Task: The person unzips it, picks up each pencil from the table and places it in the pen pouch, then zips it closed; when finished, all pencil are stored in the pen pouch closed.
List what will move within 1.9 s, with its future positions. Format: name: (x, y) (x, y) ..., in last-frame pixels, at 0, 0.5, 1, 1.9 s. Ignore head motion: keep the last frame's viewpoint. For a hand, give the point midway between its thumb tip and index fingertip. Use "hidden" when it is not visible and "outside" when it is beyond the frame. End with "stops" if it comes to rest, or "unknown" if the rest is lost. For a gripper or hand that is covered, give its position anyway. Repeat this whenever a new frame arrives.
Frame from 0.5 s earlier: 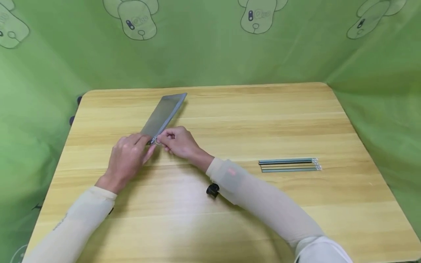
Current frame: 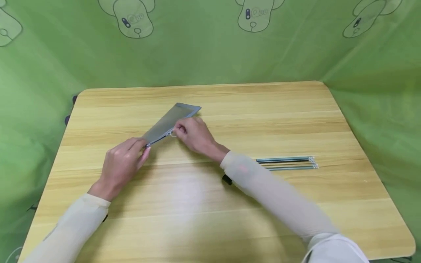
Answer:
gray mesh zipper pen pouch: (170, 123) (175, 129) (176, 130) hidden
right hand: (186, 131) (225, 116) (220, 121) unknown

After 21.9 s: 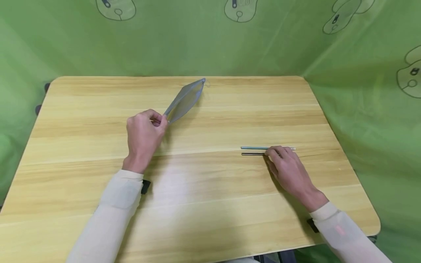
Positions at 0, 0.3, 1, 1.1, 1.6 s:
black pencil: (263, 154) (265, 156) (266, 142) (271, 131) hidden
right hand: (276, 157) (277, 157) (278, 143) (281, 133) unknown

